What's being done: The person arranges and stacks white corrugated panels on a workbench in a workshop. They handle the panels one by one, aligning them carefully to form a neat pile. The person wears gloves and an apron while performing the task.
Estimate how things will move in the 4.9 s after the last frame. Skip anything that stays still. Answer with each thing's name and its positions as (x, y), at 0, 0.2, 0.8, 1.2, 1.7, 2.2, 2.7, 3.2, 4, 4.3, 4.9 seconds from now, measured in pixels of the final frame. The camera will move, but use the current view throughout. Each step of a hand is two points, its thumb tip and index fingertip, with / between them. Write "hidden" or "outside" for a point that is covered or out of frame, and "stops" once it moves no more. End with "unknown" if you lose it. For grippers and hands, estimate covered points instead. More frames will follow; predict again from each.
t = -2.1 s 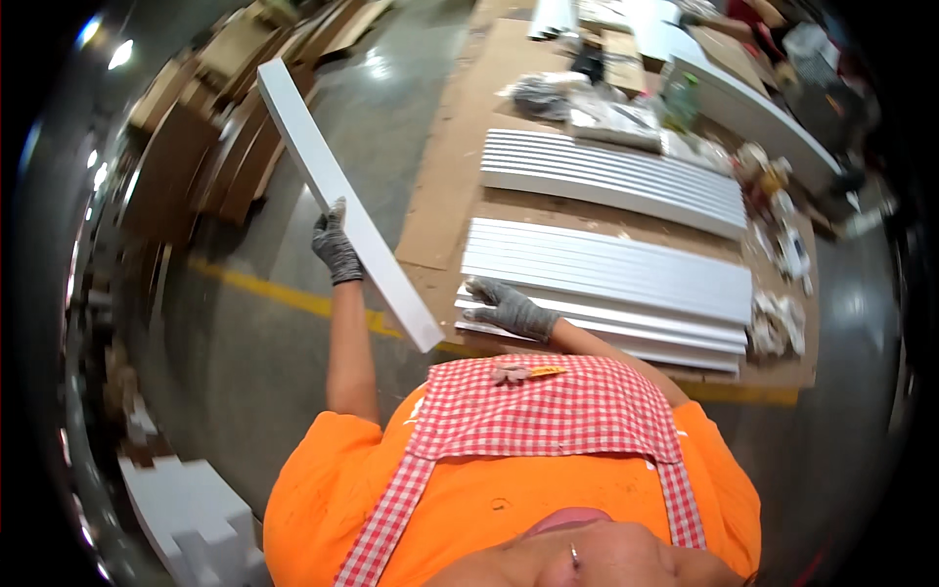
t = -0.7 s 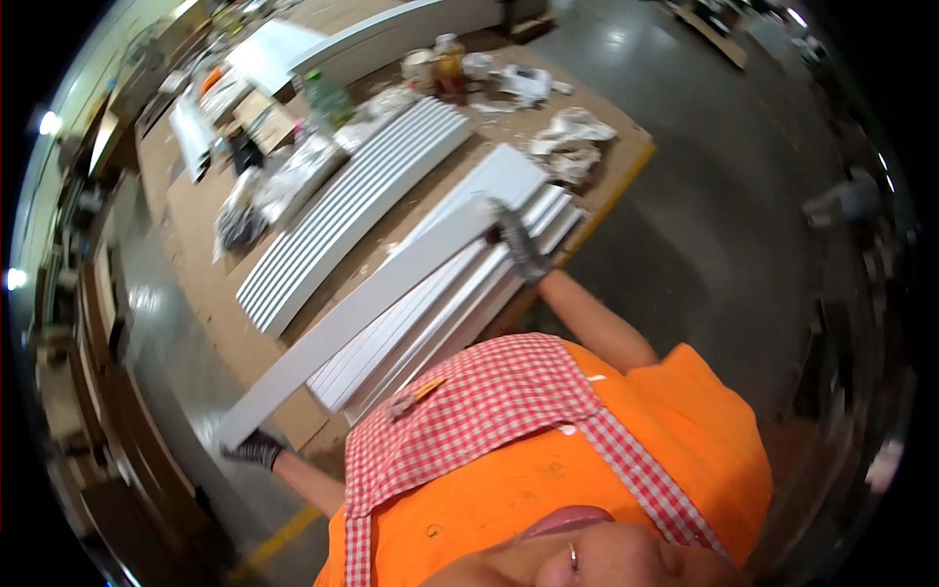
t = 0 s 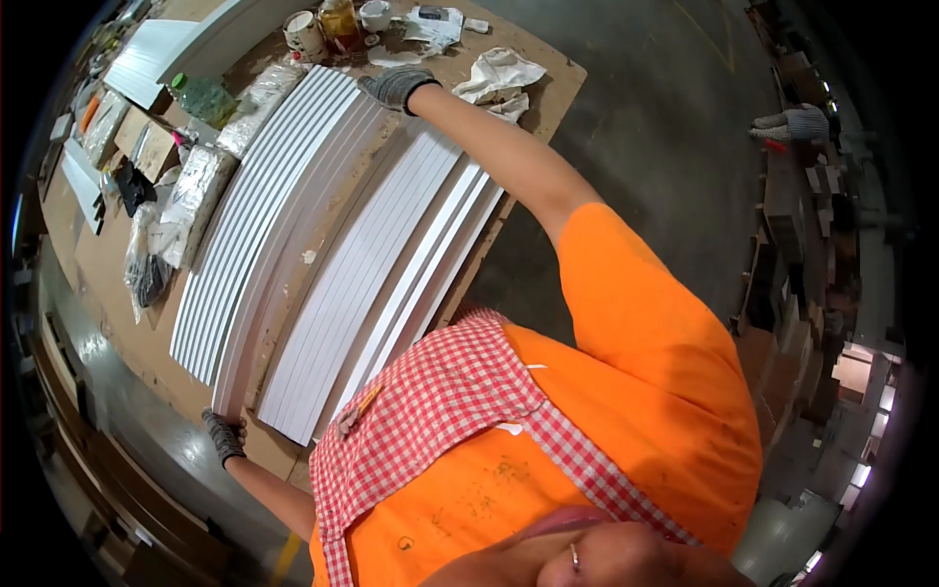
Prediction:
bundle of long white panels: (279, 227) (280, 228) (288, 232) (295, 237) (291, 250) (291, 254) (287, 245) (289, 247) (286, 238) stops
left hand: (202, 406)/(233, 416) (211, 396)/(239, 412) (212, 383)/(240, 401) (247, 390)/(251, 408) (260, 392)/(227, 387) (247, 380)/(213, 384) (246, 383)/(215, 379) (254, 376)/(206, 380) (278, 345)/(261, 334) (310, 329)/(282, 311) (313, 327)/(281, 311)
right hand: (359, 84)/(379, 86) (360, 86)/(387, 88) (365, 89)/(384, 86) (367, 89)/(383, 87) (381, 85)/(394, 82) (399, 114)/(390, 74) (403, 107)/(391, 75) (383, 97)/(373, 77) (387, 173)/(381, 148) (368, 207)/(363, 169) (364, 212)/(362, 168)

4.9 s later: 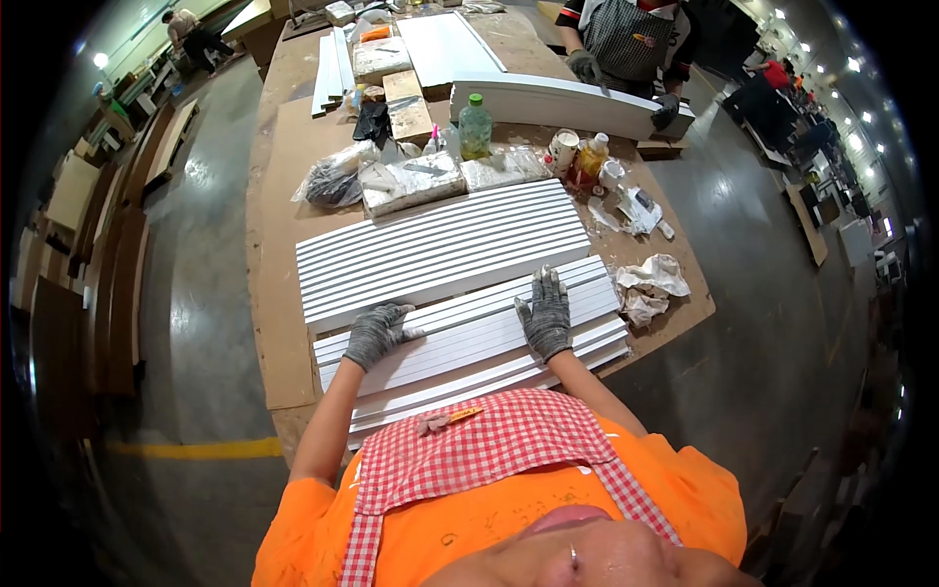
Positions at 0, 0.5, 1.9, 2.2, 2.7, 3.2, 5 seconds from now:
bundle of long white panels: (469, 308) (463, 305) (456, 311) (446, 316) (451, 304) (305, 280) (444, 314)
left hand: (424, 339)/(409, 309) (424, 339)/(409, 307) (416, 340)/(409, 304) (425, 341)/(417, 302) (431, 331)/(419, 292) (306, 335)/(276, 318) (256, 347)/(268, 350)

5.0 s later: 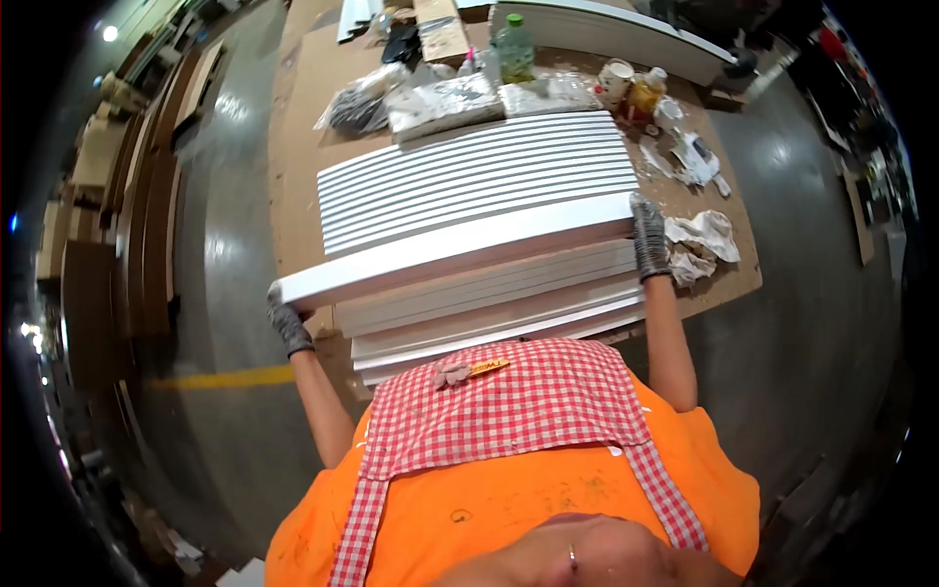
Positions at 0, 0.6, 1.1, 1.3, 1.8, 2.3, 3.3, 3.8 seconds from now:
bundle of long white panels: (467, 249) (484, 247) (487, 241) (485, 241) (482, 248) (484, 246) stops
left hand: (272, 289)/(286, 290) (331, 263)/(334, 278) (354, 304)/(331, 269) (349, 300)/(315, 268) (352, 289)/(317, 260) (356, 290)/(314, 250) (491, 313)/(490, 261) (485, 305)/(478, 261)
right hand: (626, 201)/(625, 196) (638, 188)/(644, 191) (639, 225)/(646, 197) (635, 223)/(645, 191) (637, 218)/(645, 192) (641, 211)/(641, 187) (684, 252)/(692, 236) (656, 270)/(662, 257)

